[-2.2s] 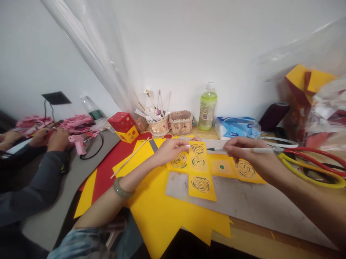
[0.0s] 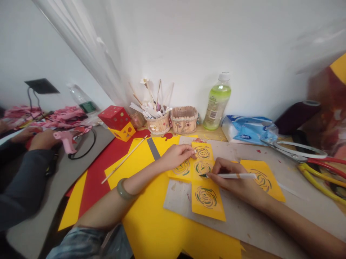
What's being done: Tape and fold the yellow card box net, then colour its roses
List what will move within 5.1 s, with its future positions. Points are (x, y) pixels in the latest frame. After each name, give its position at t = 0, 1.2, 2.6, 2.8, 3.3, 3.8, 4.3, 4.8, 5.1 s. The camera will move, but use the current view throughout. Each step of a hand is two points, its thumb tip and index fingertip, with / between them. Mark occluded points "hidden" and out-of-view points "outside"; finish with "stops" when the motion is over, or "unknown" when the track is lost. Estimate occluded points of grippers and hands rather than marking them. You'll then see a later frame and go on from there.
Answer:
white brush pen with green tip: (229, 176) (238, 174) (233, 173) (229, 173) (235, 170) (262, 161) (260, 155) (242, 156) (236, 159)
small white pen cap: (195, 152) (194, 152) (194, 152) (194, 152) (195, 152) (195, 152) (186, 143) (190, 149) (193, 154)
left hand: (195, 152)/(196, 156) (194, 152)/(195, 156) (194, 152)/(196, 157) (194, 152)/(196, 156) (194, 152)/(195, 157) (199, 155)/(200, 152) (191, 145)/(187, 143) (191, 150)/(191, 149) (193, 156)/(195, 155)
right hand: (208, 172)/(217, 178) (215, 171)/(227, 177) (211, 171)/(222, 176) (207, 171)/(217, 175) (212, 167)/(224, 172) (235, 151)/(239, 160) (240, 150)/(241, 153) (227, 151)/(228, 158) (221, 157)/(224, 161)

